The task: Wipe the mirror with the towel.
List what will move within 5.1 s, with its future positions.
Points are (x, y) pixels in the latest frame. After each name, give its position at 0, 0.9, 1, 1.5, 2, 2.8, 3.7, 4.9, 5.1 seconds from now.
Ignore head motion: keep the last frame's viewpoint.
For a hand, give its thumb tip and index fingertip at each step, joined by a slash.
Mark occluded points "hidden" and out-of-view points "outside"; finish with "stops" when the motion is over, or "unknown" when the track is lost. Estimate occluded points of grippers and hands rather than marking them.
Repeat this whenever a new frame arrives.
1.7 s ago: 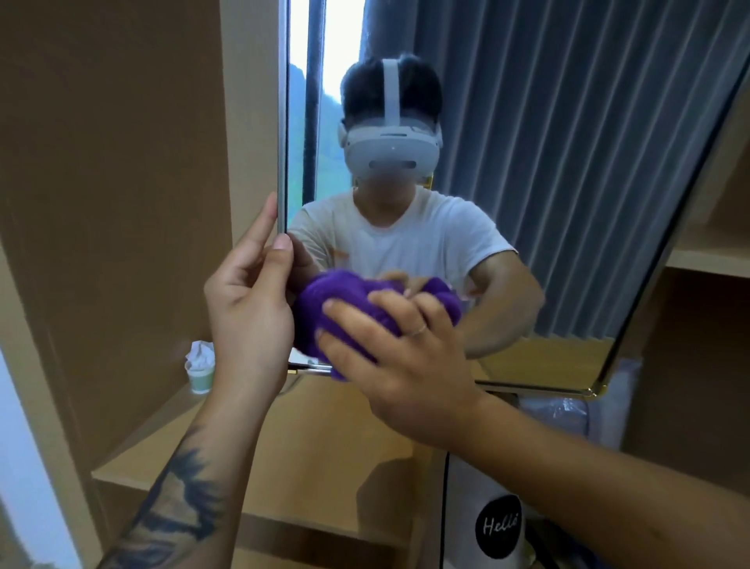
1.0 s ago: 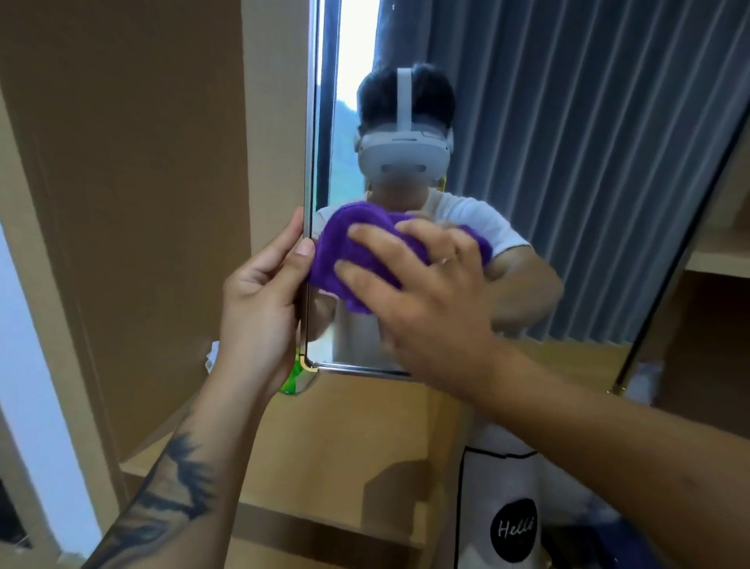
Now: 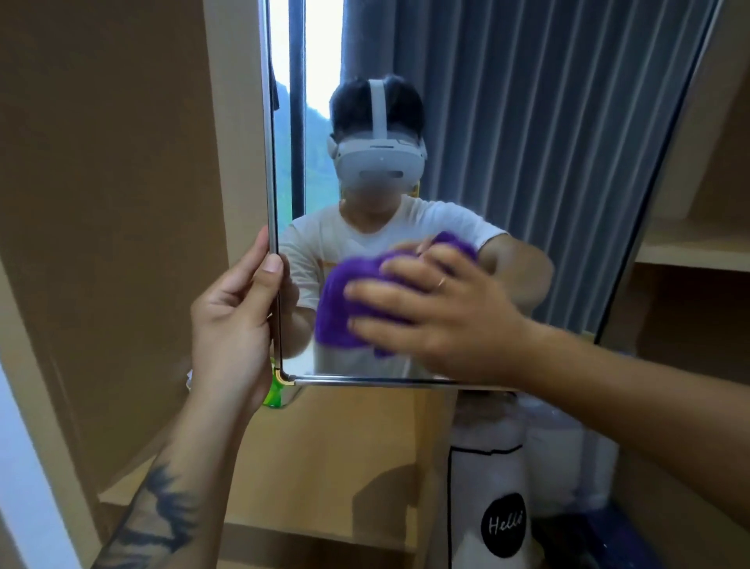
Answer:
purple towel: (375, 293) (508, 276) (496, 301) (490, 307) (417, 319) (342, 310) (431, 308) outside outside
metal-framed full-length mirror: (469, 176) (458, 198) (461, 199) (460, 206) (461, 212) (460, 212) (463, 208) (432, 266) (432, 266)
left hand: (279, 265)/(270, 234) (274, 265)/(258, 236) (276, 267)/(259, 238) (274, 267)/(260, 237) (276, 269)/(268, 238) (275, 274)/(273, 243) (273, 276)/(268, 245) (380, 553)/(396, 552) (364, 505)/(360, 503)
right hand: (384, 322)/(362, 311) (502, 309)/(507, 270) (477, 337)/(487, 295) (439, 340)/(507, 297) (406, 379)/(419, 314) (331, 367)/(323, 302) (400, 358)/(421, 299) (383, 562)/outside (387, 501)/(362, 515)

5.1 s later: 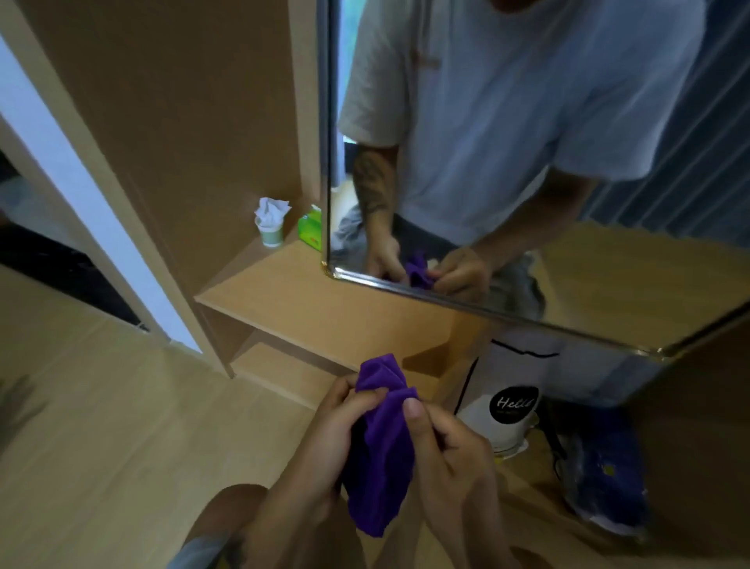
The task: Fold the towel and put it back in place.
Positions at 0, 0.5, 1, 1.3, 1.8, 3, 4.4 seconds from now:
left hand: (392, 392)/(389, 382) (340, 148)/(324, 98) unknown

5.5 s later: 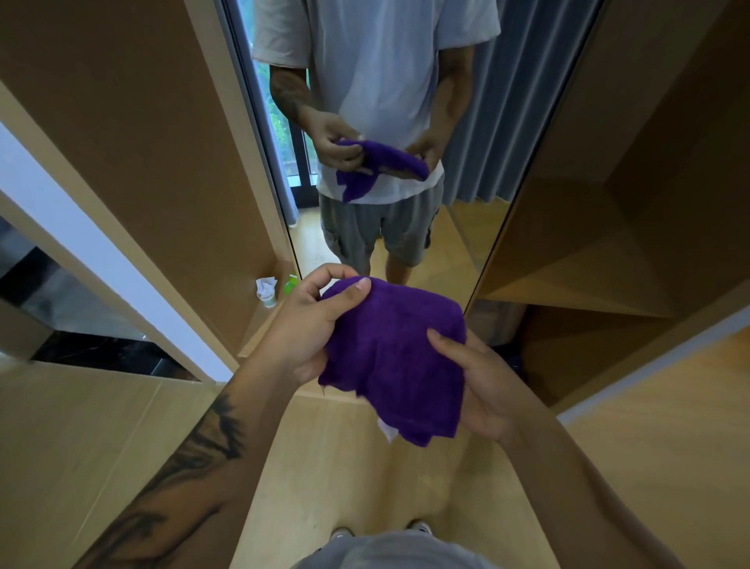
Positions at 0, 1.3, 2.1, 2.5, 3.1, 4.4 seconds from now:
purple towel: (393, 355) (398, 351) (281, 382) (244, 385) (221, 328) (288, 342)
left hand: (371, 285)/(364, 281) (346, 335)/(339, 332) (253, 387)/(235, 375) (219, 403)/(205, 384) (195, 342)/(184, 322) (268, 346)/(270, 326)
right hand: (423, 334)/(414, 315) (478, 326)/(467, 330) (318, 393)/(312, 356) (286, 389)/(264, 358) (252, 330)/(237, 307) (295, 350)/(302, 335)

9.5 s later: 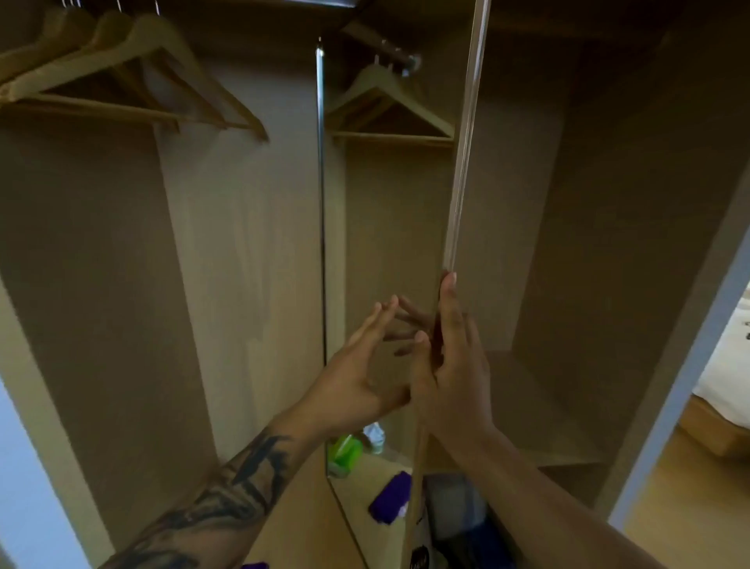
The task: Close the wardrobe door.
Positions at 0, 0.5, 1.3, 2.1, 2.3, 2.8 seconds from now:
metal-framed full-length mirror: (384, 299) (371, 298) (368, 289) (362, 288) (359, 286) (353, 292)
left hand: (419, 390)/(396, 294) (375, 395)/(364, 303) (363, 357)/(348, 297) (345, 350)/(339, 292) (337, 353)/(338, 297) (327, 362)/(328, 305)
right hand: (421, 334)/(457, 278) (363, 341)/(380, 288) (364, 314)/(372, 263) (355, 319)/(366, 256) (359, 317)/(366, 255) (353, 337)/(375, 298)

